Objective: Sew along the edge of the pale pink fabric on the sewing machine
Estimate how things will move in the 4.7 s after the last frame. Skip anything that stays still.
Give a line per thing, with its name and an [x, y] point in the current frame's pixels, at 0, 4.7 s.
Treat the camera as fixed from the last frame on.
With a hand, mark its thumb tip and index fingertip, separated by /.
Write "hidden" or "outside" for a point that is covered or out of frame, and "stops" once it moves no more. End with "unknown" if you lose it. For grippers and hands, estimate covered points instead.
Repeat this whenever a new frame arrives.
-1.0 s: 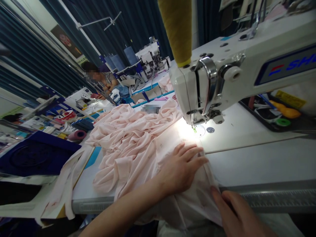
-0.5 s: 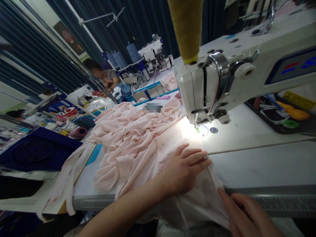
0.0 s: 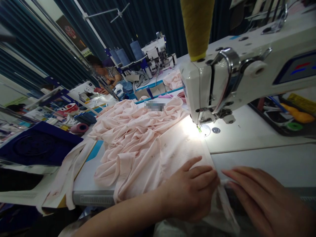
pale pink fabric: [147, 151] [147, 132]
left hand: [210, 198]/[221, 183] [197, 144]/[203, 141]
right hand: [236, 192]/[222, 178] [216, 148]/[200, 147]

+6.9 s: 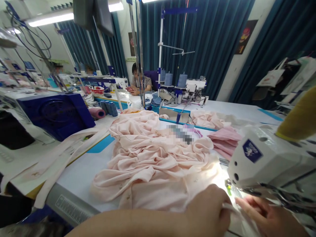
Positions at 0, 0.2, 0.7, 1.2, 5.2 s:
pale pink fabric: [156, 166] [154, 164] [159, 165] [162, 163] [156, 162]
left hand: [231, 217]/[230, 209] [222, 198]/[223, 193] [223, 197]/[240, 204] [237, 212]/[228, 196] [217, 206]/[228, 195]

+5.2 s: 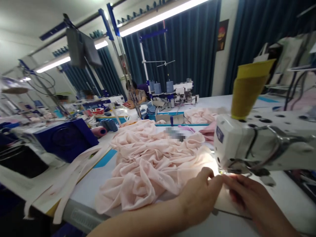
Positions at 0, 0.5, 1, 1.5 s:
pale pink fabric: [153, 163] [155, 162] [154, 159] [155, 156]
left hand: [214, 193]/[220, 181] [218, 186]/[213, 189] [216, 184]/[215, 183] [222, 189]/[225, 189]
right hand: [224, 176]/[225, 188] [221, 177]/[219, 184] [218, 184]/[222, 194] [227, 200]/[235, 206]

